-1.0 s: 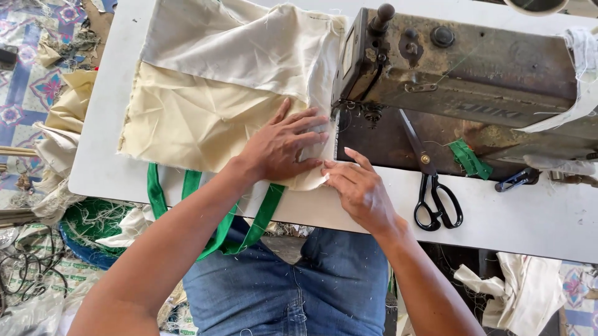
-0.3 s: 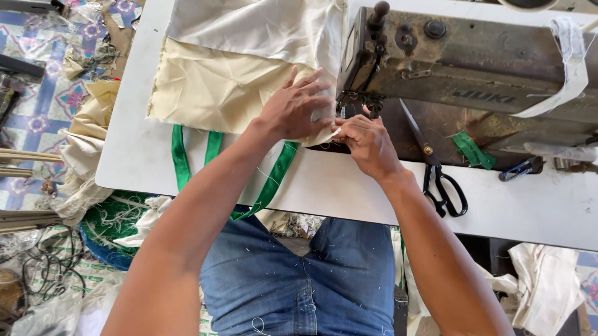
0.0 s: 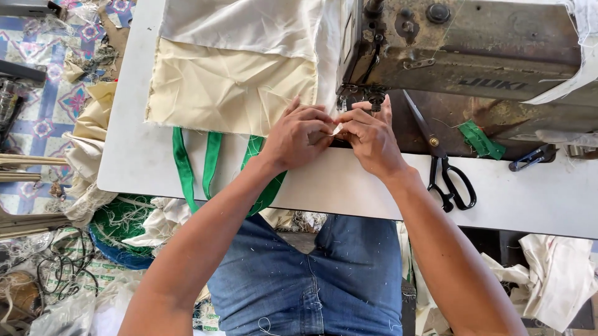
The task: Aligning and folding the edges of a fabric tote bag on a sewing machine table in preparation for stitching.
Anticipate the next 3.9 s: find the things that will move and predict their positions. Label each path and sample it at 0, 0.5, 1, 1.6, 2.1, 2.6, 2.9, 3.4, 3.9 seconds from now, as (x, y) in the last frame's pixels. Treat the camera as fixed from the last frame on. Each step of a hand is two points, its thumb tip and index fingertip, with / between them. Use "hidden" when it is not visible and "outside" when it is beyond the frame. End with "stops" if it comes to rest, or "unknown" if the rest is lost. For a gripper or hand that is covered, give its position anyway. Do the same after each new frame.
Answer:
cream and white tote bag with green handles: (241, 58) (243, 56) (248, 54) (249, 54) (248, 52) (245, 41) (244, 41) (245, 33) (247, 30)
left hand: (333, 141)/(330, 134) (331, 136)/(332, 133) (332, 132)/(334, 132) (332, 139)/(331, 137) (328, 156)/(334, 140) (320, 145)/(336, 122) (320, 138)/(335, 119) (319, 128)/(335, 111) (319, 129)/(333, 110)
right hand: (339, 132)/(340, 136) (338, 166)/(336, 135) (337, 175)/(339, 137) (335, 176)/(342, 141) (333, 179)/(340, 143) (344, 170)/(354, 125) (506, 169)/(552, 136) (495, 171)/(541, 140) (493, 170)/(533, 146)

